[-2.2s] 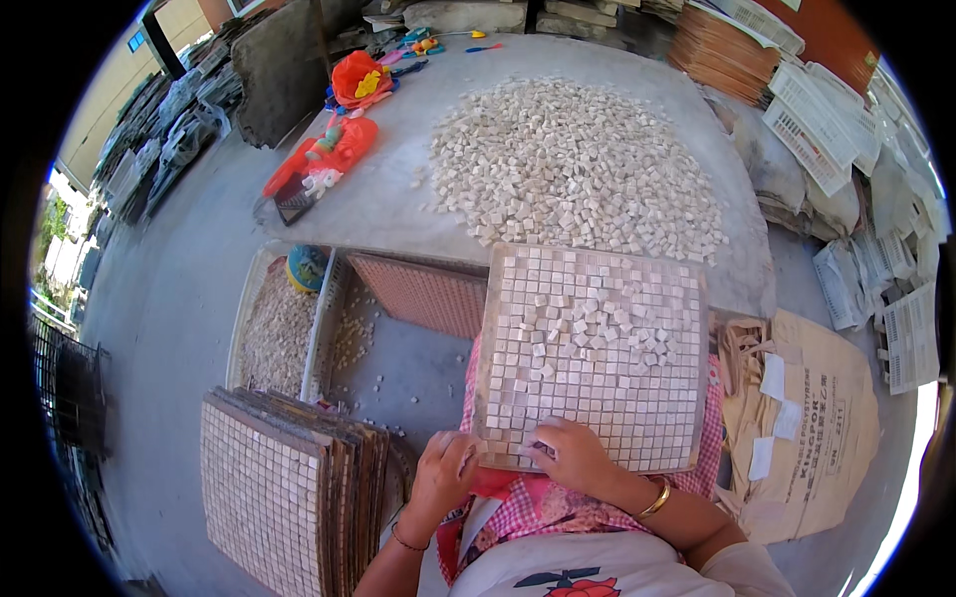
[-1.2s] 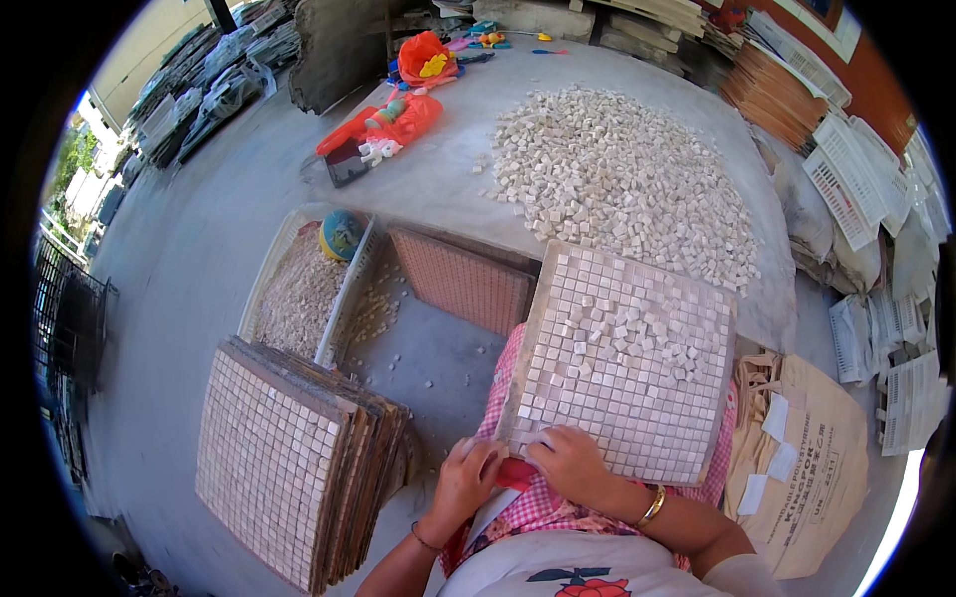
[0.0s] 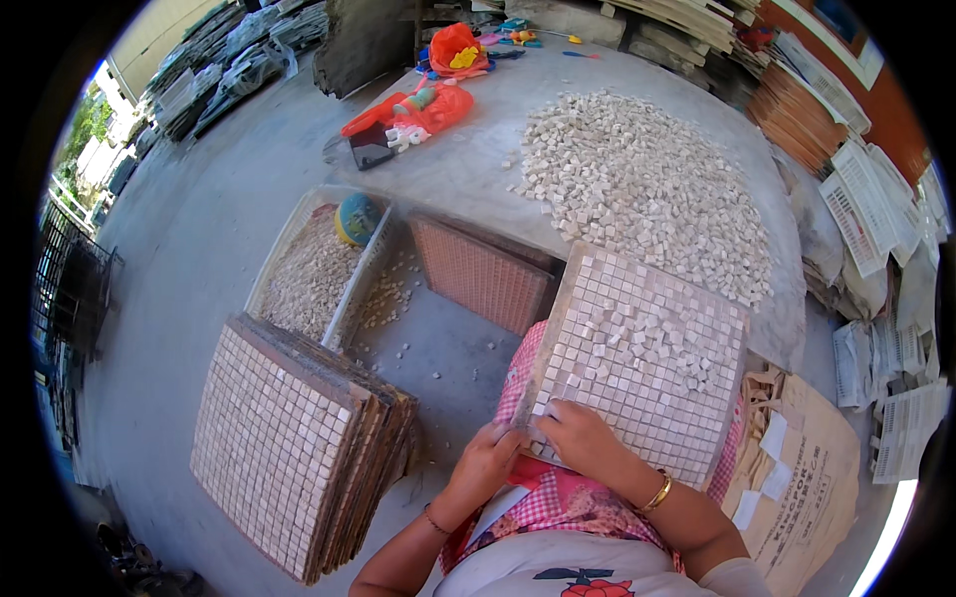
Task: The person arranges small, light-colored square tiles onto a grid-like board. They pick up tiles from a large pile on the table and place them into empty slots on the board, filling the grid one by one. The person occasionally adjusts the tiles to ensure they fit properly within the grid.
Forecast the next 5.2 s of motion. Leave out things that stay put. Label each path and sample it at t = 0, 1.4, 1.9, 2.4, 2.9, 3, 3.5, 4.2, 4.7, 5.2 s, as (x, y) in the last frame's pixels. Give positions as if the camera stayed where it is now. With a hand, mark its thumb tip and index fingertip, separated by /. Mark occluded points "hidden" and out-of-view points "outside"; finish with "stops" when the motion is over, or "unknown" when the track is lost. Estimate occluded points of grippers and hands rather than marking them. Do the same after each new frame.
small white square tile: hidden (589, 445) (596, 444) (602, 440) (582, 418) hidden hidden hidden hidden hidden
small white square tile: hidden hidden hidden hidden hidden hidden hidden hidden (613, 330) (617, 362)
left hand: (519, 449)/(522, 441) (521, 457)/(525, 446) (524, 457)/(519, 448) (522, 453)/(525, 441) (481, 431)/(504, 430) (402, 382)/(421, 372) (460, 380)/(469, 369) (587, 359)/(592, 343) (356, 265)/(339, 241) (584, 383)/(583, 370)
right hand: (547, 435)/(545, 427) (591, 451)/(591, 442) (599, 451)/(598, 443) (602, 449)/(602, 440) (581, 430)/(580, 417) (581, 402)/(584, 392) (568, 400)/(577, 391) (609, 364)/(613, 346) (610, 348)/(608, 338) (621, 363)/(623, 357)

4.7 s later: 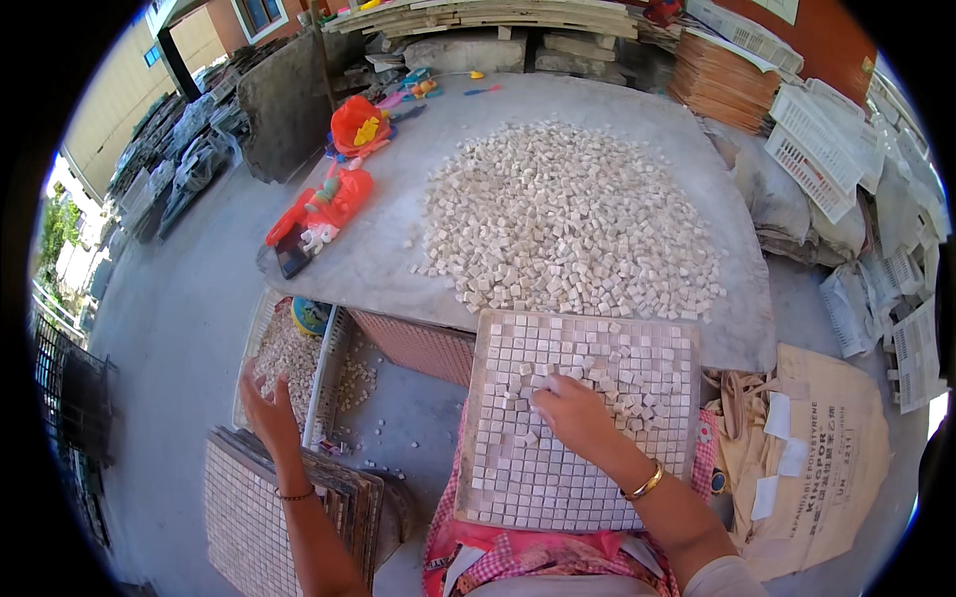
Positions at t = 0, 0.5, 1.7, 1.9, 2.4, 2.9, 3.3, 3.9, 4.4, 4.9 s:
small white square tile: (541, 388) (548, 422) (525, 478) (522, 477) hidden hidden hidden hidden hidden hidden
small white square tile: hidden hidden hidden hidden (562, 414) (509, 476) (487, 497) hidden hidden hidden
small white square tile: hidden hidden hidden hidden hidden hidden hidden (585, 419) (605, 424) (588, 435)
left hand: (290, 379)/(271, 361) (523, 446)/(518, 434) (476, 501)/(473, 489) (483, 484)/(462, 461) (486, 477)/(474, 461) (477, 466)/(477, 459) (458, 490)/(458, 482) (492, 495)/(468, 475) (546, 438)/(551, 421) (543, 413)/(544, 401)
right hand: (541, 407)/(537, 397) (553, 422)/(555, 415) (522, 484)/(524, 479) (522, 481)/(525, 476) (561, 428)/(566, 413) (512, 484)/(516, 469) (490, 514)/(492, 495) (580, 433)/(583, 420) (601, 429)/(607, 413) (591, 444)/(585, 430)

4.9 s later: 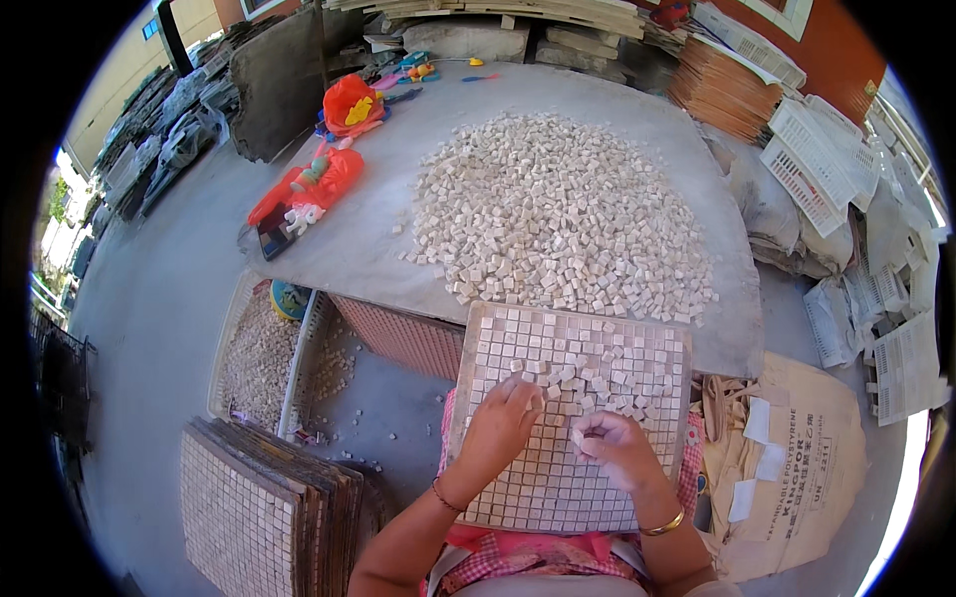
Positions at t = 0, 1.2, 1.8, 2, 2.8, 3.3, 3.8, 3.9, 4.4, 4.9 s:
small white square tile: (577, 436) (542, 436) hidden hidden hidden hidden hidden hidden hidden hidden
small white square tile: hidden hidden hidden hidden hidden hidden hidden hidden (508, 396) (495, 420)
left hand: (530, 413)/(532, 401) (470, 464)/(474, 454) (542, 427)/(545, 416) (545, 426)/(547, 418) (467, 424)/(469, 408) (464, 455)/(468, 444) (475, 474)/(481, 465) (474, 475)/(481, 465) (469, 467)/(471, 464) (463, 453)/(466, 449)
right hand: (580, 445)/(574, 431) (542, 446)/(545, 435) (606, 443)/(613, 429) (606, 446)/(613, 432) (528, 453)/(532, 440) (512, 446)/(514, 431) (501, 445)/(501, 437) (501, 442)/(501, 433) (509, 412)/(511, 398) (487, 413)/(490, 403)

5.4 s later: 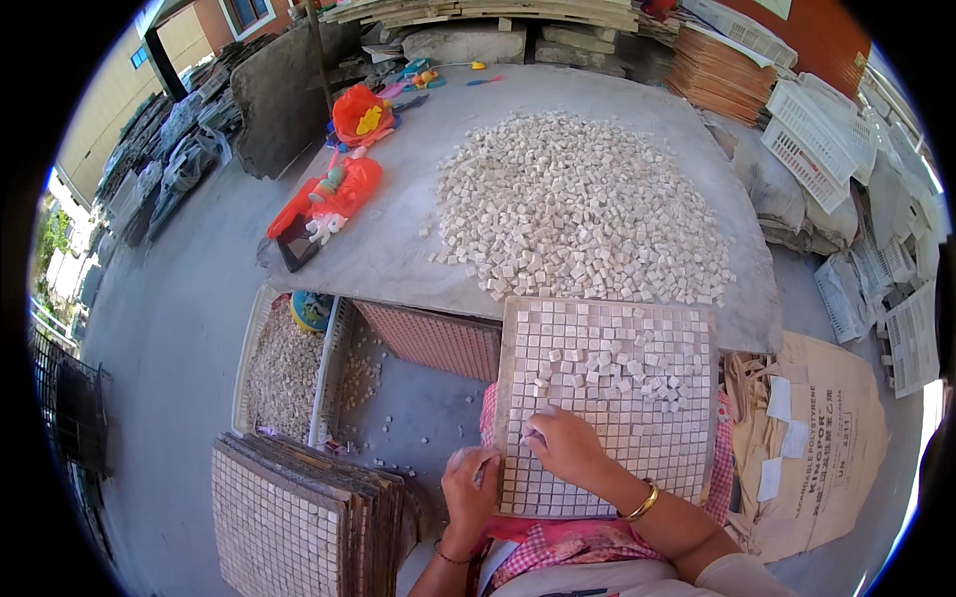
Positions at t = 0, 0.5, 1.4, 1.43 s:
small white square tile: (527, 433) (562, 409) (528, 417) (531, 417)
left hand: (495, 460)/(494, 455) (509, 453)/(511, 441) (509, 429)/(512, 415) (507, 428)/(510, 415)
right hand: (529, 437)/(533, 430) (561, 413)/(562, 410) (534, 426)/(532, 412) (535, 427)/(533, 413)

